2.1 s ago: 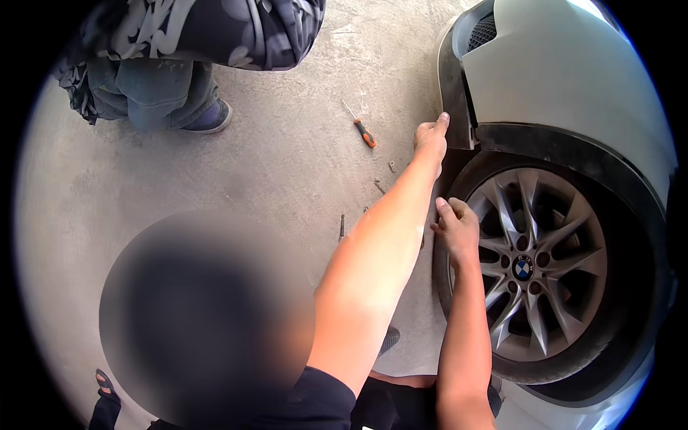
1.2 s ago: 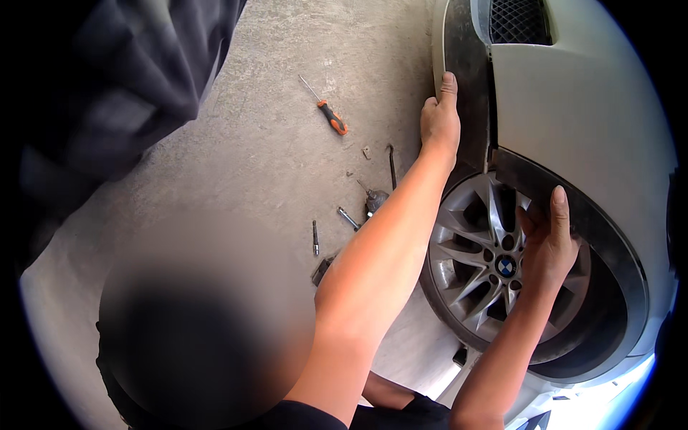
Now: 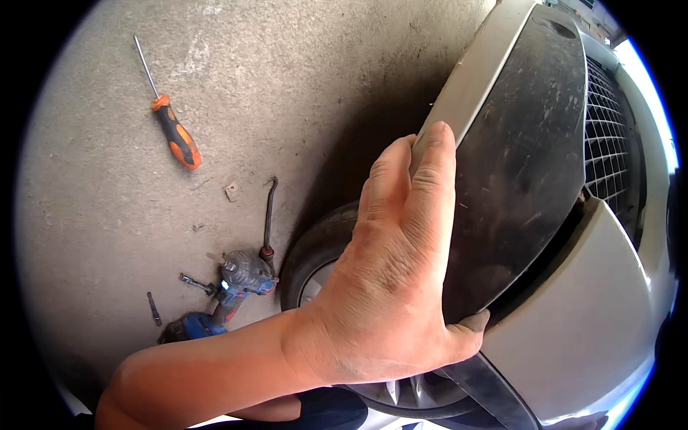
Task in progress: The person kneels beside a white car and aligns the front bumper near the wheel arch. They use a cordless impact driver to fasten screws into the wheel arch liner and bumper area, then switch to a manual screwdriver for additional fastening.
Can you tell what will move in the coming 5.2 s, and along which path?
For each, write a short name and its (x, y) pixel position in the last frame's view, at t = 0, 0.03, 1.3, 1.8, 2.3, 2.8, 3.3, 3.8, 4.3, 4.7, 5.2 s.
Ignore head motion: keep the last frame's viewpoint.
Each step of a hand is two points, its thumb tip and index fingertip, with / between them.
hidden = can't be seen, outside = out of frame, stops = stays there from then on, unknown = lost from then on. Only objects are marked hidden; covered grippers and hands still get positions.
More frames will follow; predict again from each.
black lower bumper trim: (521, 177) (525, 179) (490, 167) (453, 139) (461, 133) (474, 129) (479, 122) (481, 132) (482, 138) (488, 133) (484, 126)
left hand: (468, 313)/(437, 126) (471, 310)/(439, 123) (471, 165)/(428, 136) (436, 80)/(419, 118) (434, 127)/(394, 161) (445, 142)/(397, 169) (443, 145)/(397, 173) (444, 144)/(395, 166) (455, 147)/(401, 175) (456, 158)/(399, 178) (448, 161)/(394, 180)

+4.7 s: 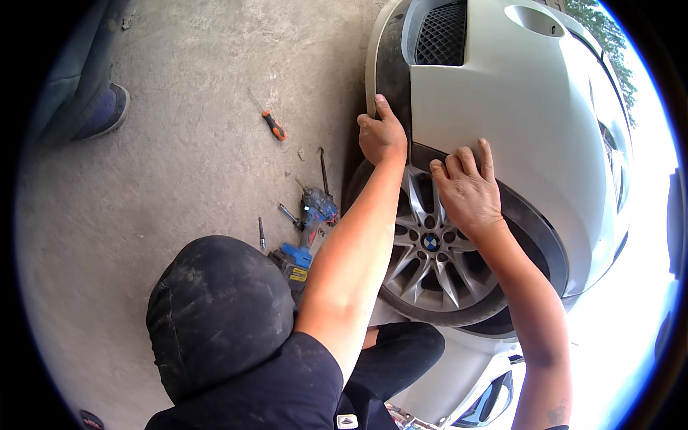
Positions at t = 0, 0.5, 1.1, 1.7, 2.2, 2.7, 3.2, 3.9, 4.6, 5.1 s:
black lower bumper trim: (393, 82) (392, 80) (387, 78) (378, 69) (374, 75) (380, 93) (386, 86) (381, 107) (388, 92) (389, 86)
left hand: (379, 96)/(373, 121) (379, 99)/(371, 122) (382, 98)/(369, 124) (395, 115)/(363, 107) (393, 121)/(362, 110) (400, 125)/(355, 115) (414, 132)/(358, 123) (413, 129)/(358, 120) (395, 120)/(362, 123) (385, 103)/(365, 113)
right hand: (442, 182)/(440, 168) (448, 166)/(433, 196) (439, 160)/(424, 196) (436, 162)/(427, 174) (536, 212)/(541, 201) (543, 219)/(541, 199) (401, 203)/(414, 222) (375, 40)/(381, 55) (449, 184)/(454, 172) (447, 178)/(451, 168)

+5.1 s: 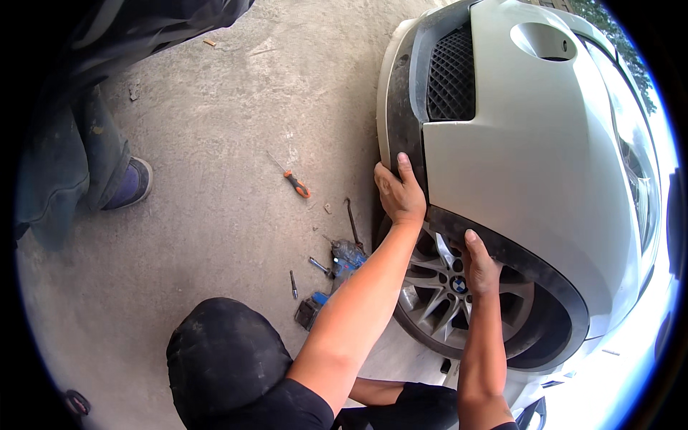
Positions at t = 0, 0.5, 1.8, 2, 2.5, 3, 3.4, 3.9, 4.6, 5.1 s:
left hand: (401, 156)/(385, 164) (399, 153)/(388, 167) (386, 143)/(381, 161) (386, 140)/(379, 153) (421, 135)/(380, 112) (425, 138)/(380, 106) (425, 138)/(382, 109) (393, 114)/(377, 132) (388, 123)/(379, 143) (353, 145)/(363, 148)
right hand: (466, 232)/(472, 217) (460, 225)/(470, 209) (439, 217)/(454, 205) (438, 218)/(452, 207) (443, 220)/(458, 208) (443, 221)/(461, 206) (443, 218)/(460, 206) (442, 218)/(458, 205) (440, 220)/(453, 209) (438, 214)/(446, 207)

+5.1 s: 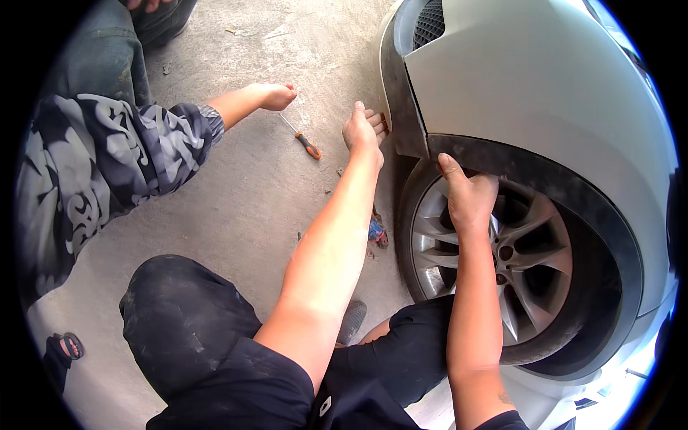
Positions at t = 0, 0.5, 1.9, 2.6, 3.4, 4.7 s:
black lower bumper trim: (397, 84) (397, 84) (414, 113) (398, 75) (398, 74) (403, 83)
blue cordless impact driver: (375, 231) (375, 231) (375, 231) (375, 231) (375, 231) (345, 253)
left hand: (357, 102)/(373, 111) (365, 114)/(376, 115) (429, 11)/(416, 11) (403, 129)/(395, 91) (416, 118)/(404, 118) (320, 181)/(319, 178)
right hand: (444, 156)/(453, 149) (439, 156)/(449, 150) (443, 158)/(458, 146) (444, 161)/(465, 142) (445, 154)/(455, 147) (346, 237)/(352, 246)

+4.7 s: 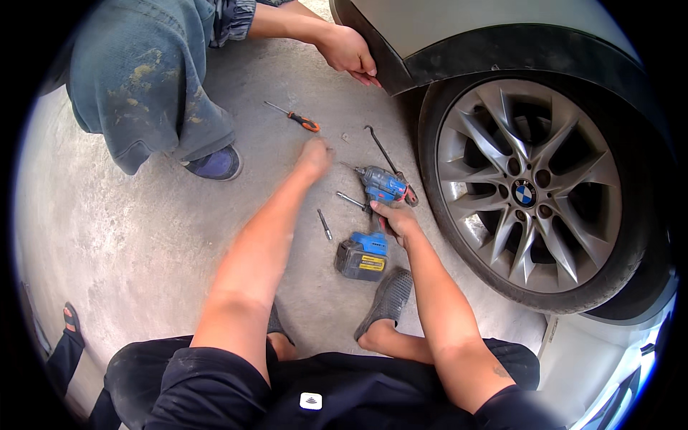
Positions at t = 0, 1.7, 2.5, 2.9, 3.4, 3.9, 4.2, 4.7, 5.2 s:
blue cordless impact driver: (374, 220) (381, 200) (343, 141) (339, 135) (338, 132) stops
small metal screw: hidden (364, 113) (411, 77) stops
left hand: (330, 154)/(329, 152) (364, 105)/(372, 111) (404, 75)/(409, 94) (401, 74)/(407, 91) stops
right hand: (371, 203)/(379, 212) (353, 219)/(359, 197) (330, 154)/(366, 134) (326, 143)/(356, 134) (325, 138)/(360, 123) (321, 127)/(345, 126) (322, 129)/(350, 122) stops

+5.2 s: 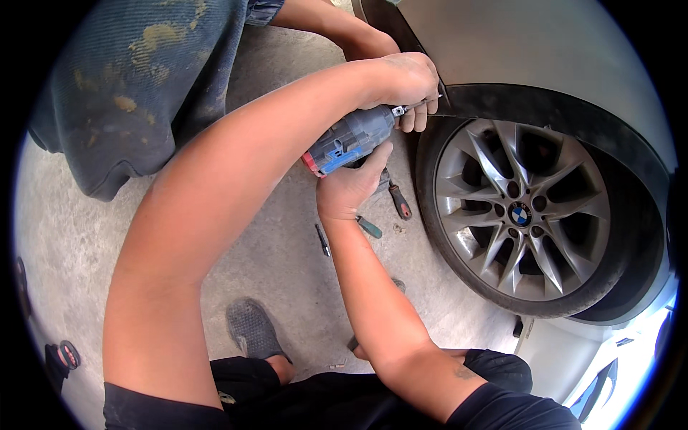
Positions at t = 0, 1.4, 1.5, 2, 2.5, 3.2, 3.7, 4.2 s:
blue cordless impact driver: (350, 143) (336, 148) (336, 144) (347, 142) (356, 144) stops
right hand: (333, 141)/(366, 140) (324, 152)/(358, 137) (323, 148)/(362, 130) (323, 140)/(360, 126) (326, 142)/(359, 129) stops

